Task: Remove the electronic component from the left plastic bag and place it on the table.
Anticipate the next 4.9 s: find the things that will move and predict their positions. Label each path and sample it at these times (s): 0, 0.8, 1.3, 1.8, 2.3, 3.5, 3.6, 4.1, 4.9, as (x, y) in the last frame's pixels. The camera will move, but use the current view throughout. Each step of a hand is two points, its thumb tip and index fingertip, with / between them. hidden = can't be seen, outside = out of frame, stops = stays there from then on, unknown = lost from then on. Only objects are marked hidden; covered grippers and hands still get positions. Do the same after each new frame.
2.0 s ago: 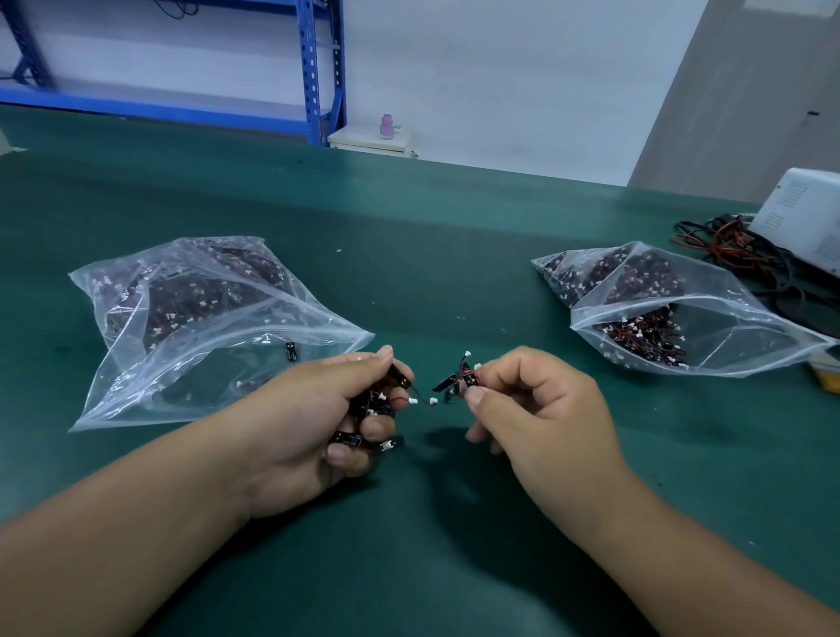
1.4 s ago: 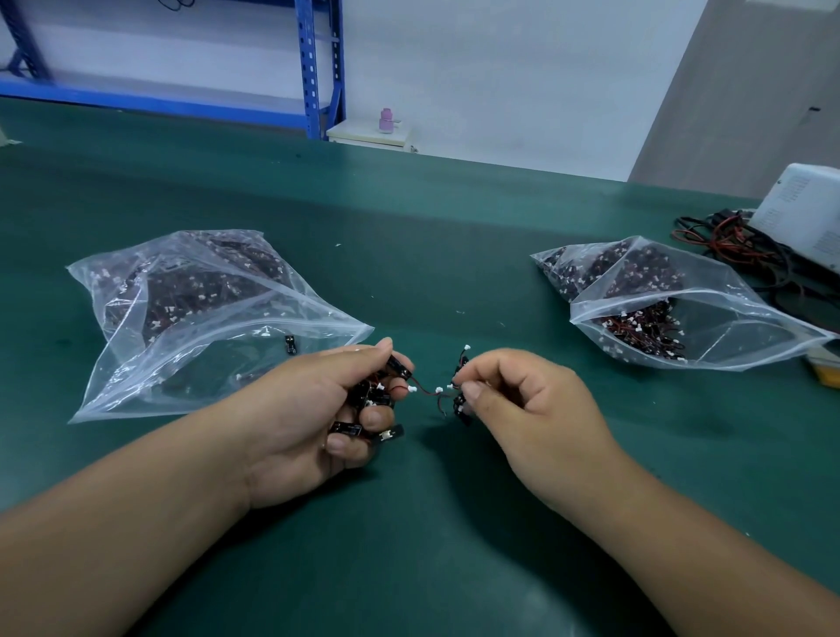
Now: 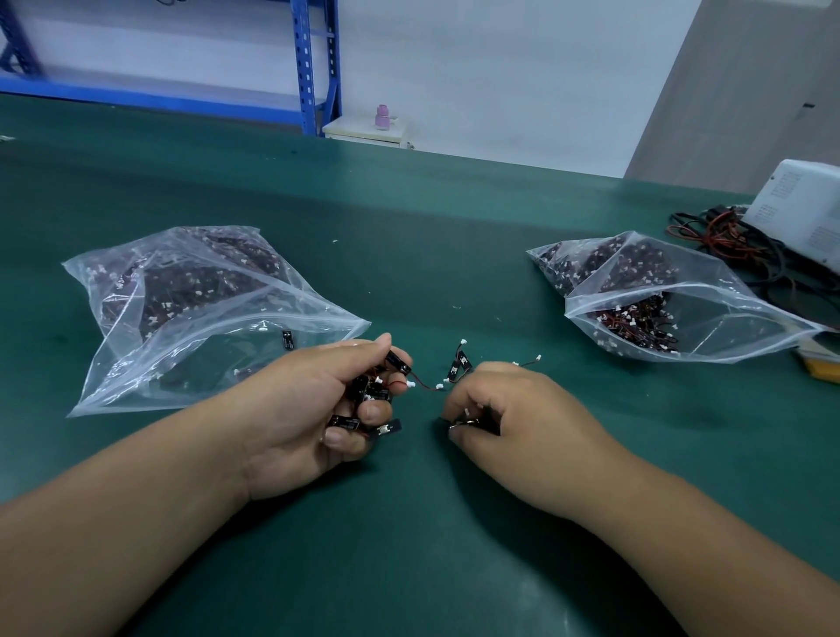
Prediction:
bunch of black wired components: (369, 391) (369, 391) (369, 392) (369, 393) (371, 398) (374, 408) (374, 408) (376, 414) (371, 416)
small cluster of black wired components: (478, 418) (477, 376) (450, 387) (474, 376) (482, 379) (485, 396) stops
left hand: (398, 344)/(409, 365) (399, 346)/(410, 365) (399, 347)/(410, 365) (400, 347)/(408, 365) (405, 361)/(411, 371) (399, 364)/(433, 376) (399, 359)/(431, 377) (405, 367)/(427, 389) (410, 363)/(441, 386)
right hand: (450, 432)/(439, 409) (483, 356)/(484, 381) (462, 383)/(463, 391) (486, 370)/(458, 368) (516, 374)/(490, 373) (475, 372)/(469, 377) (441, 393)/(456, 393) (423, 402)/(401, 363) (426, 387)/(427, 401)

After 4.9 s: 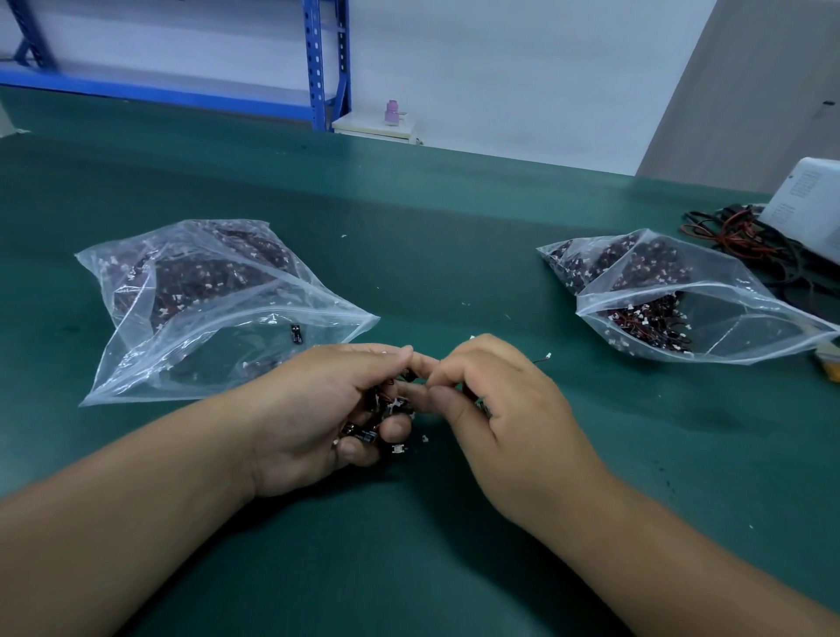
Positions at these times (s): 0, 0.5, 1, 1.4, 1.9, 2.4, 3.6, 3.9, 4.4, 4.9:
bunch of black wired components: (379, 411) (376, 401) (367, 387) stops
left hand: (419, 358)/(450, 382) (417, 358)/(428, 376) (403, 344)/(406, 359) stops
right hand: (436, 382)/(436, 397) (515, 335)/(509, 345) (522, 363)/(523, 375) (546, 324)/(526, 346) (571, 308)/(529, 335) (564, 316)/(525, 330) (573, 317)/(531, 321) (575, 317)/(529, 322) (575, 316)/(528, 322) (561, 316)/(522, 313)

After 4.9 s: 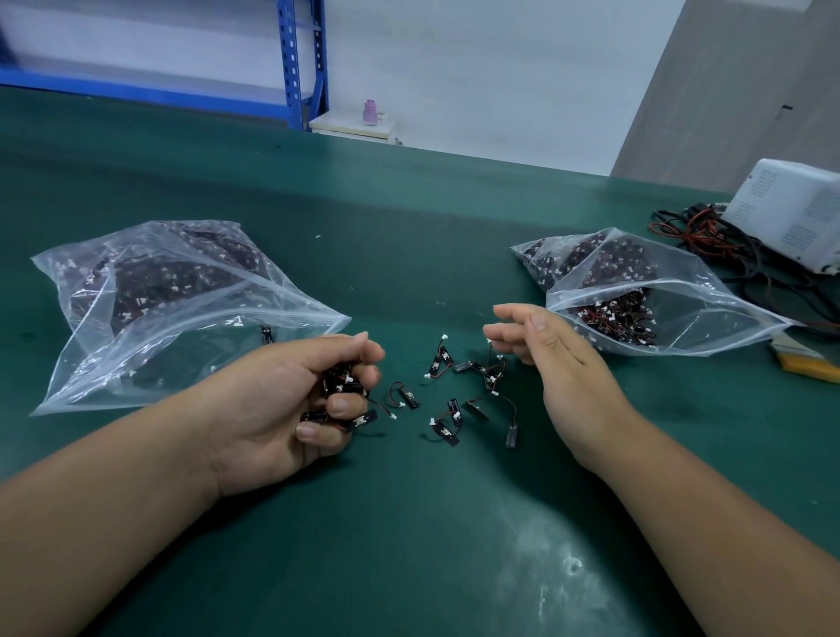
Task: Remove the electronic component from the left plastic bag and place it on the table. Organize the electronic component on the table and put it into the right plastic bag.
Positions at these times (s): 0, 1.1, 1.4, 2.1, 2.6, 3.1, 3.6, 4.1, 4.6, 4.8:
bunch of black wired components: (340, 389) (342, 390) (340, 391) (341, 390) (343, 398) (341, 395) (371, 383) (416, 355) (444, 349) (440, 348)
small cluster of black wired components: (467, 390) (446, 377) hidden hidden hidden hidden hidden hidden hidden hidden
left hand: (374, 346)/(380, 362) (378, 354)/(383, 363) (376, 359)/(384, 364) (383, 363)/(385, 361) (360, 390)/(381, 365) (356, 387)/(384, 362) (368, 317)/(406, 337) (359, 292)/(432, 323) (392, 352)/(415, 332) (391, 359)/(409, 341)
right hand: (528, 313)/(492, 312) (453, 379)/(449, 372) (446, 385)/(457, 389) (619, 299)/(649, 323) (592, 278)/(585, 290) (522, 299)/(554, 325) (330, 423)/(339, 366) (381, 375)/(381, 361) (424, 364)/(421, 343) (423, 369)/(417, 343)

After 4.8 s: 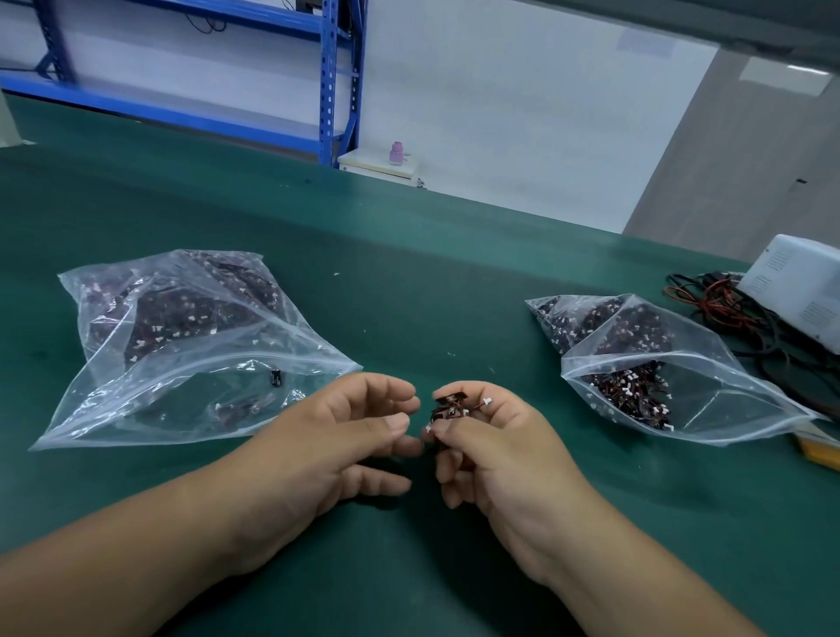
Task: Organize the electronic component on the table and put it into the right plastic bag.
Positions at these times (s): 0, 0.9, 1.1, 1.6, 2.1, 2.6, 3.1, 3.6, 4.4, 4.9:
bunch of black wired components: (450, 410) (391, 446) (385, 452) (371, 462) (356, 456) (354, 458) (363, 468) (368, 487) (358, 478) (369, 461)
left hand: (400, 421)/(420, 401) (406, 418)/(438, 425) (408, 426)/(432, 423) (406, 418)/(403, 430) (393, 409)/(391, 417) (396, 404)/(392, 420) (404, 422)/(416, 435) (423, 453)/(429, 453) (409, 454)/(413, 424) (363, 473)/(410, 412)
right hand: (431, 430)/(427, 403) (405, 446)/(398, 402) (411, 431)/(399, 394) (410, 431)/(409, 422) (471, 383)/(465, 395) (486, 363)/(469, 371) (458, 432)/(466, 438) (420, 424)/(422, 420) (395, 459)/(406, 452) (482, 393)/(504, 423)

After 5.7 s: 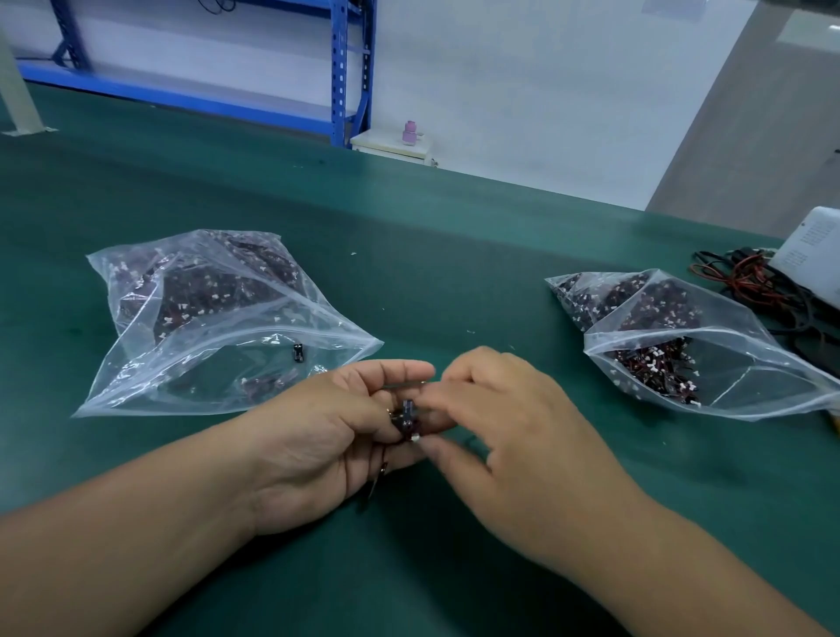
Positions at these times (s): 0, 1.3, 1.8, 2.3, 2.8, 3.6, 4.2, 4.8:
bunch of black wired components: (403, 420) (399, 430) (378, 481) (369, 411) (385, 432) hidden hidden hidden
black component with wire: hidden hidden hidden (448, 420) (427, 477) stops
black component with wire: hidden hidden hidden hidden hidden (442, 403) (484, 507) (455, 493)
black component with wire: hidden hidden hidden hidden hidden (422, 401) (407, 443) (407, 460)
large clear zip bag of components: (214, 322) (214, 322) (214, 322) (214, 322) (214, 322) (214, 322) (214, 322) (215, 296)
left hand: (398, 449)/(445, 386) (424, 413)/(449, 401) (436, 462)/(462, 442) (360, 421)/(414, 347) (406, 433)/(441, 359) (434, 420)/(437, 408) (419, 444)/(389, 445) (296, 342)/(286, 345)
right hand: (423, 442)/(414, 419) (516, 393)/(500, 378) (410, 443)/(402, 434) (463, 426)/(447, 403) (428, 439)/(411, 424) (463, 402)/(473, 410) (477, 446)/(484, 448) (501, 375)/(510, 389)

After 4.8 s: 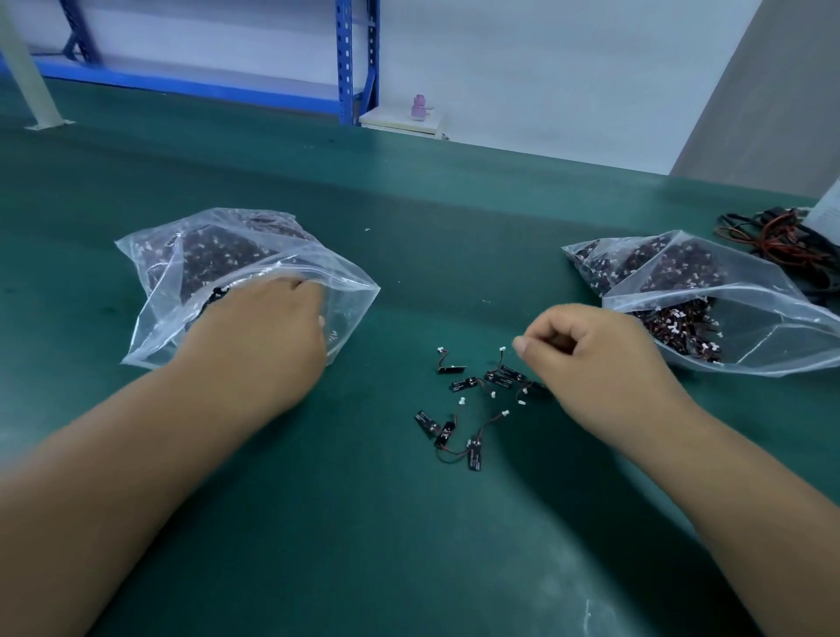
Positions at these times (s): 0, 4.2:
left hand: (315, 314)/(306, 317) (325, 314)/(305, 339)
right hand: (517, 338)/(526, 352) (531, 332)/(559, 362)

